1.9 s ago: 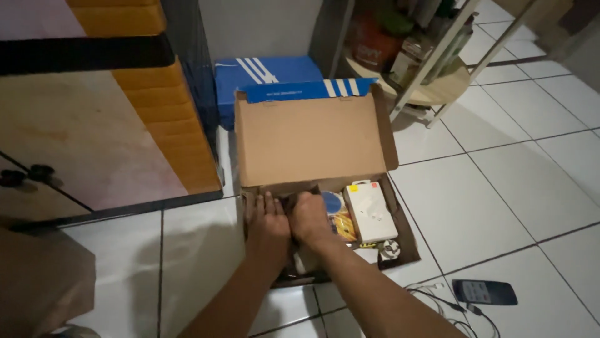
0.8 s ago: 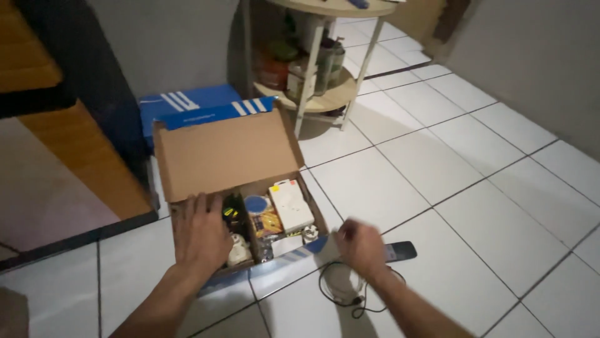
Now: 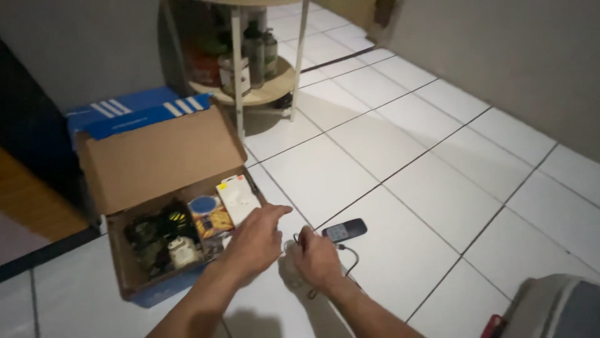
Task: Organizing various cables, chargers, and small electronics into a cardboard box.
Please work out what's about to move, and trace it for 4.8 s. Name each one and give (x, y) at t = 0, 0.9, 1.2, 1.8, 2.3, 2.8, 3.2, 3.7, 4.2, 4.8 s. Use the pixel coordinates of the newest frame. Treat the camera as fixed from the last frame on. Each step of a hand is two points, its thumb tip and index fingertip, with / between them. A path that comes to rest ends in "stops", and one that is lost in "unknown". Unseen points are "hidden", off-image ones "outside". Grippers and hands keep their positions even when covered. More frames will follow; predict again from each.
short black cable: (300, 240) (279, 192) (298, 208) (225, 148) (125, 159) (125, 203) (126, 203) hidden hidden hidden
white charging cable: (292, 264) (292, 264) (292, 264) (292, 264) (292, 264) (292, 264) (292, 264) (292, 264) (296, 250) (299, 238)
left hand: (278, 232)/(289, 211) (276, 176)/(287, 185) (295, 188)/(298, 198) (217, 137)/(234, 147) (145, 171)/(155, 172) (130, 208)/(131, 212) (135, 222)/(131, 214) (162, 224)/(146, 200) (161, 231)/(138, 203) (179, 231)/(158, 193)
right hand: (297, 242)/(303, 241) (318, 216)/(314, 213) (306, 217)/(308, 216) (238, 147)/(236, 140) (158, 157)/(164, 157) (150, 193)/(151, 194) (154, 205)/(154, 203) (159, 208)/(163, 207) (278, 200)/(282, 200) (290, 253)/(296, 257)

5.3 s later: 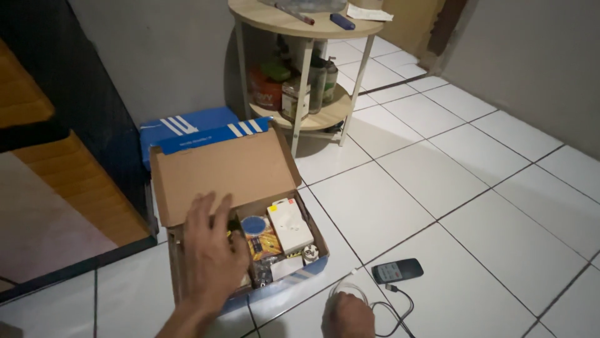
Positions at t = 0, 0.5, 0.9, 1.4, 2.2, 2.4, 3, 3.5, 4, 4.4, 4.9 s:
white charging cable: (348, 290) (342, 277) (327, 296) (339, 275) (349, 287) (377, 274) (314, 273) (313, 191) (320, 225) (306, 194) (316, 214)
left hand: (234, 234)/(227, 196) (322, 268)/(323, 275) (335, 253)/(339, 257) (314, 207)/(317, 227) (324, 196)/(321, 210) (326, 184)/(331, 213) (349, 177)/(338, 192) (294, 159)/(306, 170) (315, 212)/(316, 233) (296, 156)/(311, 167) (302, 178)/(301, 207)
right hand: (334, 307)/(340, 305) (376, 253)/(363, 253) (363, 265)/(347, 243) (359, 215)/(350, 218) (332, 220)/(331, 225) (348, 189)/(350, 191) (333, 223)/(328, 227) (331, 214)/(317, 212) (337, 222)/(332, 223) (320, 243)/(306, 244) (342, 206)/(337, 205)

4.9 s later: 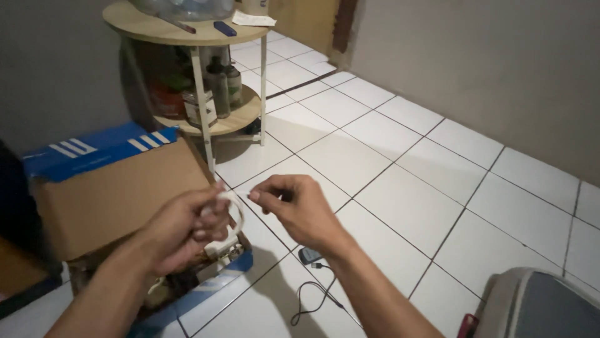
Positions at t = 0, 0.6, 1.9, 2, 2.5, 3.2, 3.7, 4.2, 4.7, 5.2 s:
white charging cable: (234, 211) hidden (145, 249) (146, 252) (146, 254) (142, 252) (137, 249) stops
black USB cable: (314, 296) (314, 296) (314, 296) (314, 296) (314, 296) (314, 296) (314, 296) (311, 282) (267, 246) (271, 194)
left hand: (218, 182)/(220, 208) (236, 183)/(235, 199) (128, 254)/(126, 250) (134, 258)/(133, 255) (137, 265)/(133, 267) (162, 270)/(134, 251) (152, 286)/(126, 257) (152, 285)/(146, 264) (190, 241)/(182, 231) (254, 188)/(254, 205)
right hand: (253, 199)/(251, 199) (234, 221)/(230, 210) (138, 236)/(144, 236) (139, 239)/(150, 236) (157, 249)/(151, 247) (150, 248)/(146, 241) (294, 226)/(297, 226) (330, 271)/(335, 269) (303, 230)/(297, 235) (291, 190)/(283, 184)

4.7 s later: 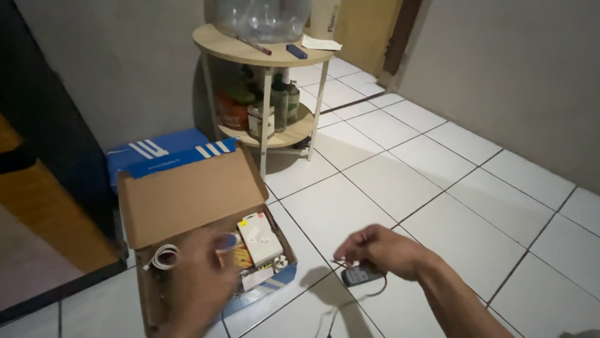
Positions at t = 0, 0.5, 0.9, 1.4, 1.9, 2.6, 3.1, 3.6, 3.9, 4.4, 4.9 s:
black USB cable: (361, 296) (382, 251) (420, 249) (391, 246) (433, 220) (460, 237) (397, 214) (325, 198) (238, 167) (201, 210) hidden
left hand: (231, 251)/(225, 239) (303, 206)/(300, 223) (308, 200)/(325, 208) (309, 218)/(307, 222) (315, 193)/(319, 202) (330, 214)/(328, 234) (305, 182)/(315, 206) (266, 183)/(276, 197) (235, 175)/(243, 186) (204, 223)/(204, 228) (211, 263)/(196, 250)
right hand: (347, 256)/(340, 261) (340, 212)/(332, 205) (329, 209)/(320, 202) (326, 243)/(311, 241) (339, 220)/(332, 229) (343, 218)/(347, 220) (326, 201)/(317, 199) (307, 191)/(302, 189) (257, 171)/(255, 172) (227, 211)/(232, 211) (208, 249)/(211, 247)

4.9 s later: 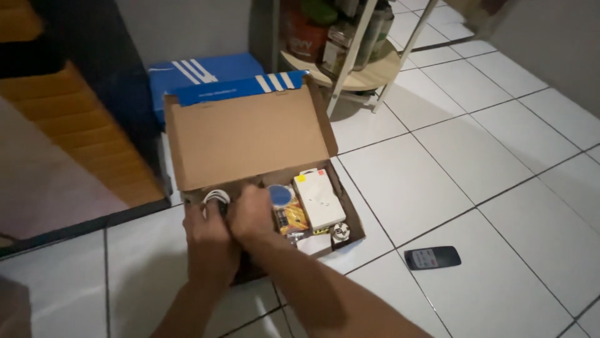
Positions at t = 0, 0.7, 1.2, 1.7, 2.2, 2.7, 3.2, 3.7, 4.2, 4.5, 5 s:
black remote control with grey keypad: (432, 257) (432, 257) (432, 257) (432, 257) (389, 250) (401, 222) (322, 170) (264, 167) (268, 143) (277, 164) (289, 181)
left hand: (230, 222)/(216, 204) (237, 248)/(222, 216) (232, 240)/(227, 211) (223, 239)/(223, 200) (225, 236)/(227, 196) (239, 222)/(221, 200) (262, 183)/(249, 164) (256, 160)/(259, 160) (262, 145)/(269, 147) (276, 168)/(281, 171) (281, 187)/(283, 184)
right hand: (229, 203)/(233, 202) (243, 217)/(250, 212) (246, 221)/(254, 214) (322, 185)/(324, 183) (397, 265)/(390, 242) (389, 235)/(404, 228) (303, 180)/(324, 167) (260, 184)/(273, 162) (260, 166)/(275, 151) (273, 186)/(286, 176) (281, 199)/(302, 195)

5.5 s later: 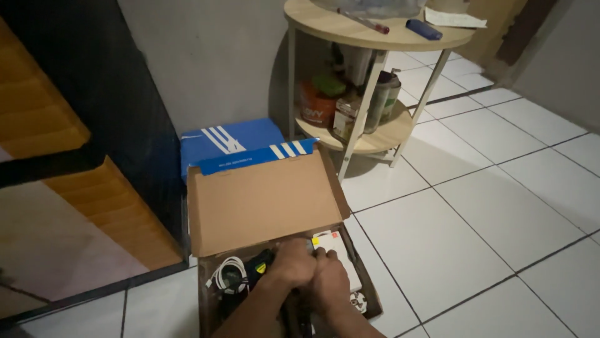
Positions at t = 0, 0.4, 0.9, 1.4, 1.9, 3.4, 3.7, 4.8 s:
black remote control with grey keypad: (308, 249) (303, 248) (297, 248) (312, 261) (316, 257) (335, 256) (312, 252) (313, 256)
left hand: (322, 253)/(308, 251) (317, 260)/(307, 259) (317, 247)/(305, 257) (306, 236)/(306, 247) (302, 249)/(305, 257) (315, 251)/(313, 240) (301, 253)/(296, 249) (296, 270)/(290, 243)
right hand: (303, 278)/(316, 254) (297, 274)/(305, 262) (300, 275)/(301, 267) (298, 280)/(315, 260) (305, 279)/(326, 254) (328, 249)/(324, 250) (309, 266)/(314, 248) (300, 271)/(316, 259)

